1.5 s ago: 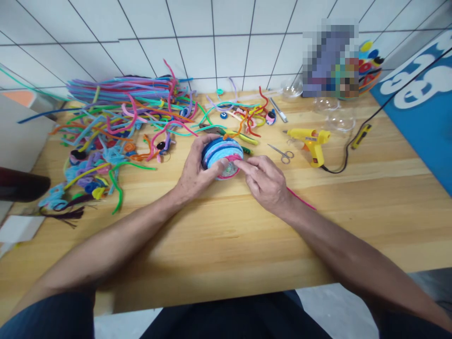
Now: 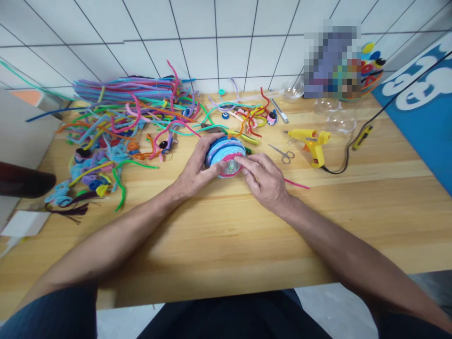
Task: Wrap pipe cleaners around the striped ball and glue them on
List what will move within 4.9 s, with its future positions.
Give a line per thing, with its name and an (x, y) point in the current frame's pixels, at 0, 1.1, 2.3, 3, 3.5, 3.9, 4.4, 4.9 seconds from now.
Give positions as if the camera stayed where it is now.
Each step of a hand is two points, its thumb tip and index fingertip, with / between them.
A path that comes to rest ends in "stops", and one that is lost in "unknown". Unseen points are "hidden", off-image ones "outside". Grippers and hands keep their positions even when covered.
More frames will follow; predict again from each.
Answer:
long pink pipe cleaner: (265, 172) (264, 173) (273, 170) (287, 121) (284, 109) (288, 113) (308, 151) (317, 162)
left hand: (228, 166)/(225, 136) (229, 166)/(226, 137) (229, 165)/(227, 136) (232, 174)/(220, 141) (235, 176)/(222, 137) (235, 177)/(227, 139) (234, 178)/(227, 141) (237, 182)/(226, 144)
right hand: (246, 170)/(229, 159) (246, 171)/(228, 160) (249, 170)/(230, 161) (244, 169)/(248, 162) (241, 170)/(244, 155) (241, 168)/(245, 148) (242, 170)/(245, 168) (240, 173)/(244, 171)

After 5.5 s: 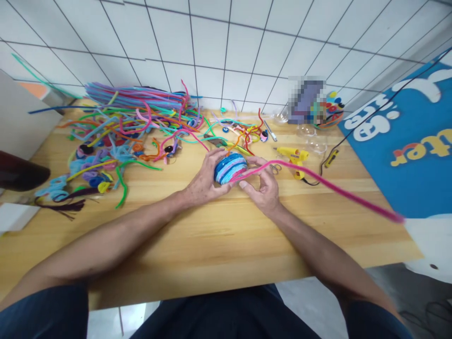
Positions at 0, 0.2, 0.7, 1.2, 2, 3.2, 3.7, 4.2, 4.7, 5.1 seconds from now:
long pink pipe cleaner: (311, 173) (309, 164) (279, 131) (300, 152) (272, 120) (235, 86) (256, 93) (250, 89) (259, 92) (182, 111)
yellow hot glue gun: (295, 158) (295, 158) (295, 158) (295, 158) (296, 156) (262, 190) (259, 189) (260, 191) (261, 187) (259, 191)
left hand: (233, 186)/(228, 154) (234, 187)/(228, 153) (234, 186)/(229, 152) (234, 183)/(228, 151) (233, 181)/(228, 149) (233, 181)/(224, 145) stops
right hand: (238, 181)/(241, 175) (240, 179)/(242, 175) (240, 180)/(243, 168) (248, 171)/(249, 166) (289, 163)/(293, 164) (260, 190)/(253, 177) (259, 189)/(253, 175) (259, 187)/(251, 179) (259, 187)/(253, 175) (258, 187)/(250, 177)

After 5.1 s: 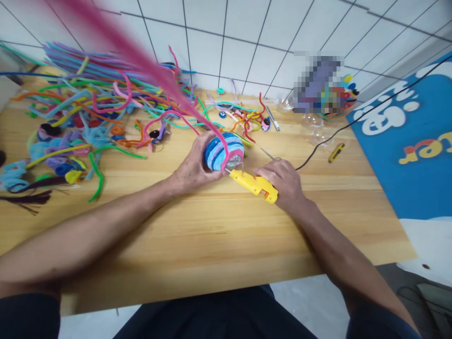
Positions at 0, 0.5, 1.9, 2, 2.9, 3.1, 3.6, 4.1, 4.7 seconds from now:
long pink pipe cleaner: (166, 85) (242, 68) (244, 72) (239, 72) (250, 73) (248, 74) (243, 73) (240, 73) (237, 72)
yellow hot glue gun: (256, 186) (257, 184) (267, 177) stops
right hand: (255, 182)/(248, 171) (258, 180)/(250, 169) (266, 177)/(261, 167) stops

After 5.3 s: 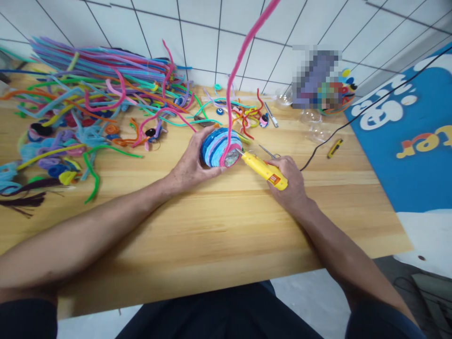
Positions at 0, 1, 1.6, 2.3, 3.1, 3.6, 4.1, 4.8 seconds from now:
yellow hot glue gun: (267, 171) (265, 174) (264, 174) (265, 174) (260, 178) (266, 173) stops

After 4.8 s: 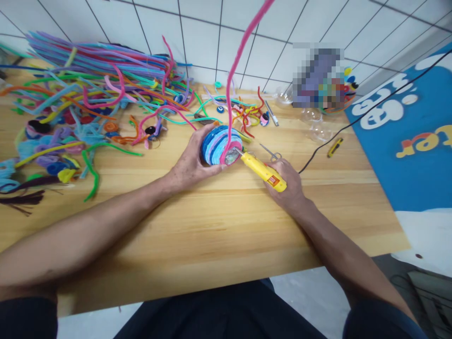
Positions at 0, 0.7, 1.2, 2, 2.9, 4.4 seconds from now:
long pink pipe cleaner: (234, 64) (225, 67) (234, 63) (228, 63) stops
yellow hot glue gun: (266, 172) (271, 159) (272, 155) stops
right hand: (261, 175)/(259, 169) (263, 169)/(264, 180) (266, 163)/(266, 177) (266, 162)/(267, 178) stops

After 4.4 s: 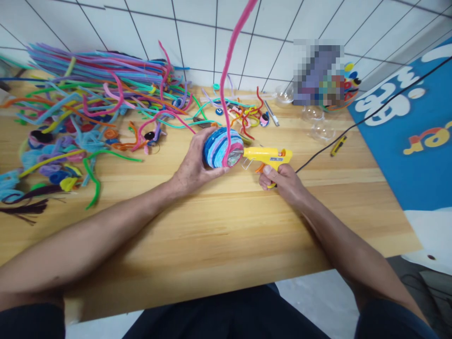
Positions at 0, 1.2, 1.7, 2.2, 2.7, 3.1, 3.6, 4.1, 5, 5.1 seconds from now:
long pink pipe cleaner: (226, 68) (228, 66) (228, 67) (223, 68) (230, 69) (234, 68) (233, 67) (225, 68) (209, 69) (217, 68)
yellow hot glue gun: (270, 157) (273, 158) (271, 159) (271, 159) (270, 160) (271, 160) (270, 162) (265, 165) stops
right hand: (263, 166)/(267, 180) (266, 167)/(268, 182) (263, 168)/(267, 184) (264, 167)/(267, 183) (261, 169)/(264, 185) (263, 169)/(266, 185) (261, 171)/(264, 186) (257, 174)/(261, 190) stops

